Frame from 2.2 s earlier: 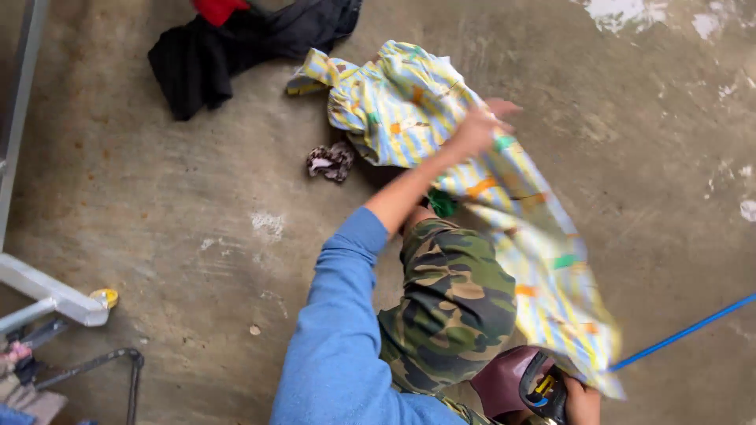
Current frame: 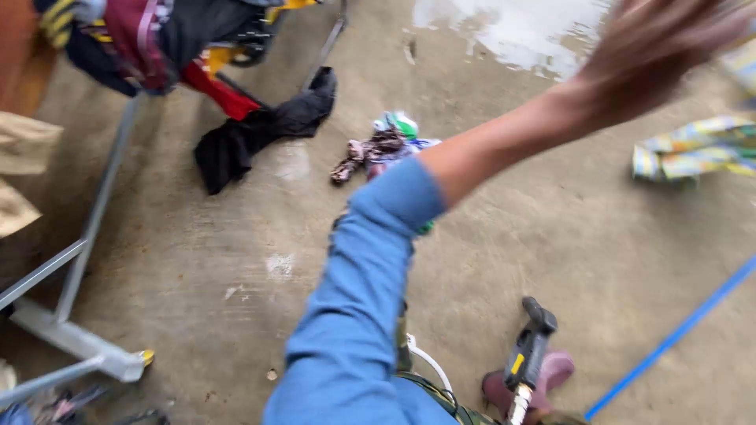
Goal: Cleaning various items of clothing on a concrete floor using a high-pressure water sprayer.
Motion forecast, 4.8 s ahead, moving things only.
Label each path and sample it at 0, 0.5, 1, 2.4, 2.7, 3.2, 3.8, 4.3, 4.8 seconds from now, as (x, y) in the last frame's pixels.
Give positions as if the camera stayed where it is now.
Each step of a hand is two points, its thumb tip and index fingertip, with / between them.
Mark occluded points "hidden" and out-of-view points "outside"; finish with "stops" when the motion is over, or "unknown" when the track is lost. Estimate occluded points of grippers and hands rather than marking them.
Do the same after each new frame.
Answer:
yellow and blue striped pajama pants: (706, 149) (556, 219) (541, 228) stops
black pressure washer spray gun: (529, 348) (542, 332) (587, 336) (562, 369) (547, 360) (632, 383) (628, 373) (563, 364) (555, 348)
left hand: (659, 73)/(707, 53) (471, 261)/(474, 259) (491, 307)/(505, 298) (481, 321)/(497, 302) (485, 320)/(496, 304) (497, 295)/(510, 284) (497, 326)/(510, 303) (495, 325)/(509, 304) (497, 330)/(507, 309)
right hand: (706, 213)/(705, 210) (520, 331)/(562, 326) (573, 388)/(572, 382) outside/(583, 418) outside/(563, 413) outside outside outside/(560, 422) (552, 418)/(555, 402)

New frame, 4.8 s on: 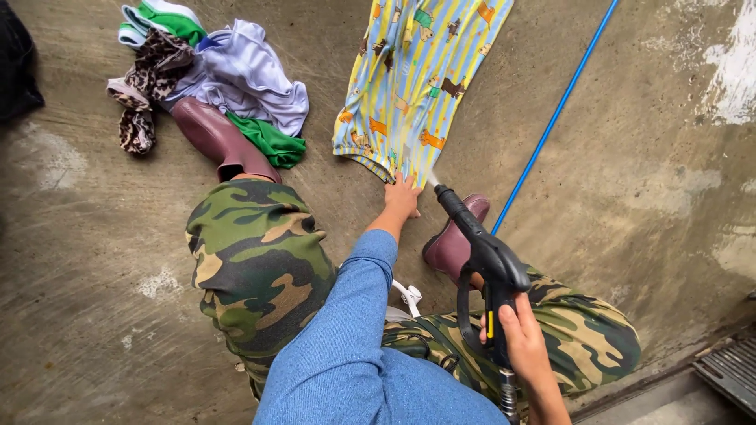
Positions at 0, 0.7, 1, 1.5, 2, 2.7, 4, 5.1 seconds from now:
yellow and blue striped pajama pants: (411, 85) (410, 92) (411, 91) (407, 95) (412, 99) (425, 122) (424, 115) (415, 124)
black pressure washer spray gun: (494, 262) (474, 263) (489, 242) (500, 233) (499, 260) (502, 280) (552, 267) (565, 190)
left hand: (419, 215)/(418, 189) (437, 232)/(422, 205) (429, 225)/(431, 202) (374, 174)/(395, 158) (390, 183)/(403, 171) (437, 231)/(450, 212) (427, 217)/(428, 214) (422, 238)/(430, 232)
right hand: (505, 306)/(499, 283) (489, 308)/(483, 287) (497, 295)/(489, 270) (506, 279)/(498, 262) (509, 305)/(507, 280) (512, 328)/(510, 302) (553, 312)/(544, 297) (567, 229)/(562, 215)

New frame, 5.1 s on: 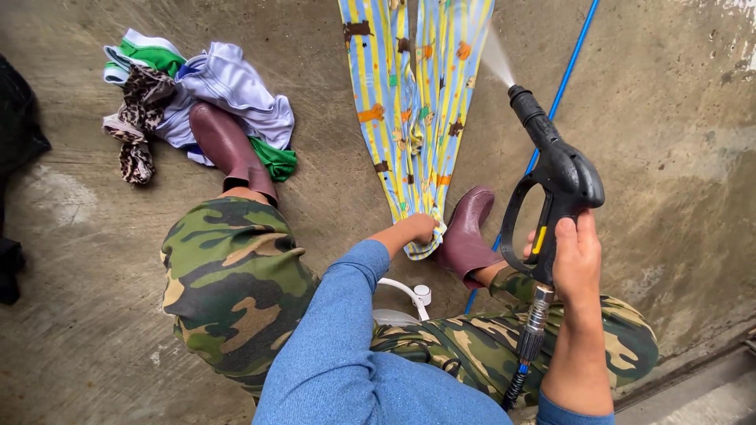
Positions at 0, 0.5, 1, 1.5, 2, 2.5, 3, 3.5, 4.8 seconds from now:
black pressure washer spray gun: (565, 177) (531, 255) (536, 248) (495, 235) (482, 250) (505, 239) (543, 233) (535, 247) (519, 254)
left hand: (432, 234)/(440, 227) (436, 219)/(443, 194) (417, 220)/(434, 195) (418, 221)/(434, 195) (421, 219)/(435, 197) (410, 202)/(427, 194) (420, 217)/(419, 216) (434, 240)/(437, 230) (414, 217)/(432, 190)
right hand: (569, 220)/(564, 204) (538, 295)/(532, 280) (538, 297)/(532, 286) (504, 282)/(500, 258) (495, 294)/(489, 281) (514, 293)/(506, 273) (547, 281)/(539, 268) (540, 287)/(535, 271) (527, 301)/(520, 284)

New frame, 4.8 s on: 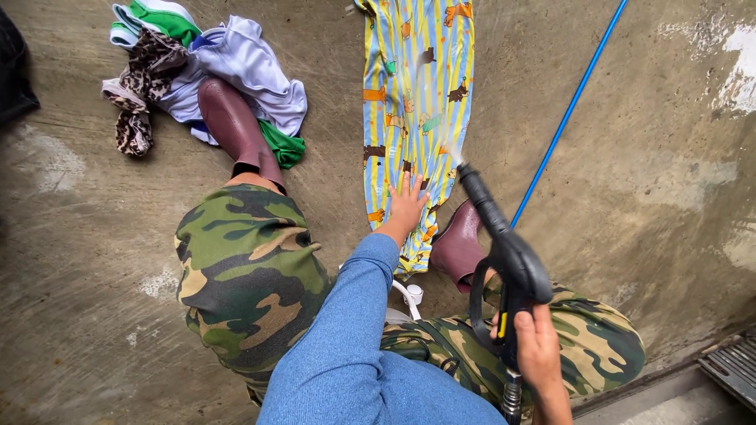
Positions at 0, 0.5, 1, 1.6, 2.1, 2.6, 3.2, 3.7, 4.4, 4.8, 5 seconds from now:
yellow and blue striped pajama pants: (413, 130) (414, 130) (410, 130) (411, 143) (395, 126) (401, 144) (403, 147) (405, 147) (405, 138) (403, 151) (405, 153)
black pressure washer spray gun: (515, 266) (481, 235) (490, 243) (535, 233) (534, 208) (524, 208) (491, 228) (492, 227) (523, 207) (505, 208) (496, 206)
left hand: (409, 218)/(429, 194) (405, 218)/(428, 195) (406, 215)/(428, 194) (407, 194)/(416, 186) (415, 234)/(414, 228) (363, 87)/(359, 63) (375, 151)/(390, 122) (377, 158)/(387, 127) (403, 53)/(389, 33) (409, 119)/(411, 99) (410, 125)/(412, 104)
right hand: (520, 312)/(513, 295) (490, 279)/(486, 258) (496, 288)/(487, 271) (534, 276)/(532, 257) (535, 259)/(526, 250) (533, 253)/(524, 243) (503, 264)/(499, 241) (501, 265)/(504, 235) (526, 251)/(520, 238) (512, 251)/(508, 236) (504, 248)/(502, 228)

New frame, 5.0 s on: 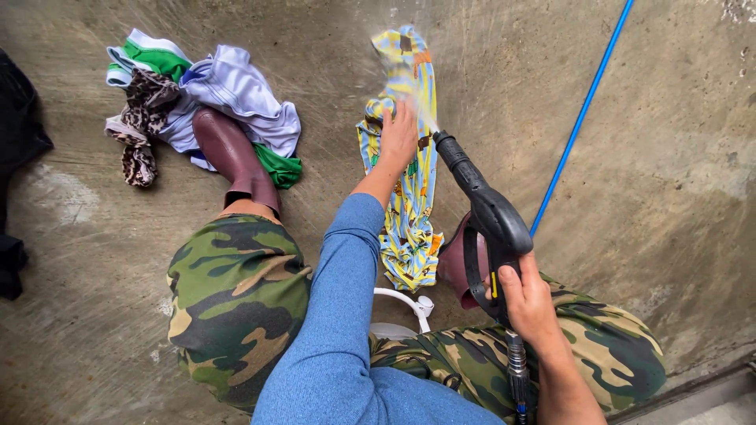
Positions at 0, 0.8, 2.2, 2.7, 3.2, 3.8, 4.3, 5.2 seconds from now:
yellow and blue striped pajama pants: (408, 163) (405, 154) (402, 166) (444, 136) (625, 11) (397, 91) (404, 100) (410, 107)
black pressure washer spray gun: (496, 222) (528, 216) (559, 224) (663, 240) (681, 255) (540, 262) (502, 275) (519, 278)
left hand: (411, 134)/(411, 112) (370, 65)/(373, 69) (392, 86)/(386, 89) unknown
right hand: (505, 267)/(504, 244) (529, 264)/(525, 247) (557, 275)/(549, 261) (644, 296)/(637, 266) (656, 305)/(646, 281) (544, 303)/(542, 286) (515, 319)/(521, 286) (527, 327)/(529, 295)

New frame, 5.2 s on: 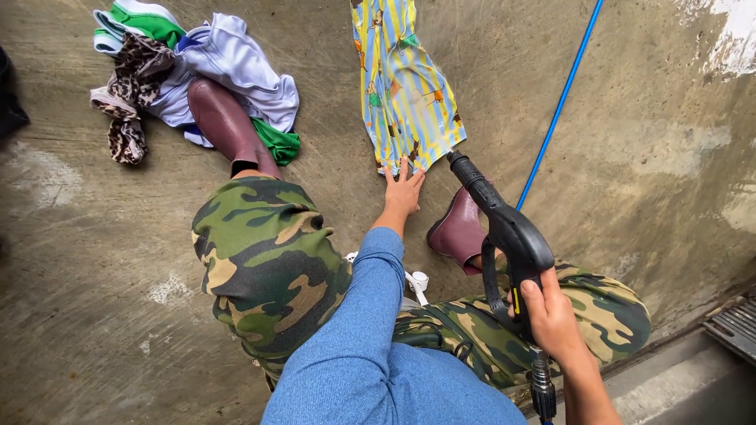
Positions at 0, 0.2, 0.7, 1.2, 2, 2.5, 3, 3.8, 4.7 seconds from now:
yellow and blue striped pajama pants: (402, 89) (402, 88) (401, 87) (391, 82) (392, 87) (398, 99) (400, 110) (398, 106) (390, 111)
black pressure washer spray gun: (516, 240) (506, 244) (480, 235) (522, 248) (533, 211) (539, 218) (494, 220) (476, 229) (492, 197)
left hand: (420, 209)/(425, 175) (420, 210)/(424, 173) (420, 207)/(422, 177) (406, 174)/(421, 157) (427, 184)/(430, 180) (439, 210)/(446, 197) (427, 216)/(426, 185) (428, 218)/(426, 184) (409, 179)/(411, 183)
right hand: (526, 282)/(525, 256) (523, 285)/(521, 259) (497, 276)/(495, 248) (531, 288)/(522, 278) (540, 261)/(535, 238) (543, 261)/(536, 241) (501, 256)/(498, 239) (488, 272)/(483, 252) (496, 239)/(498, 213)

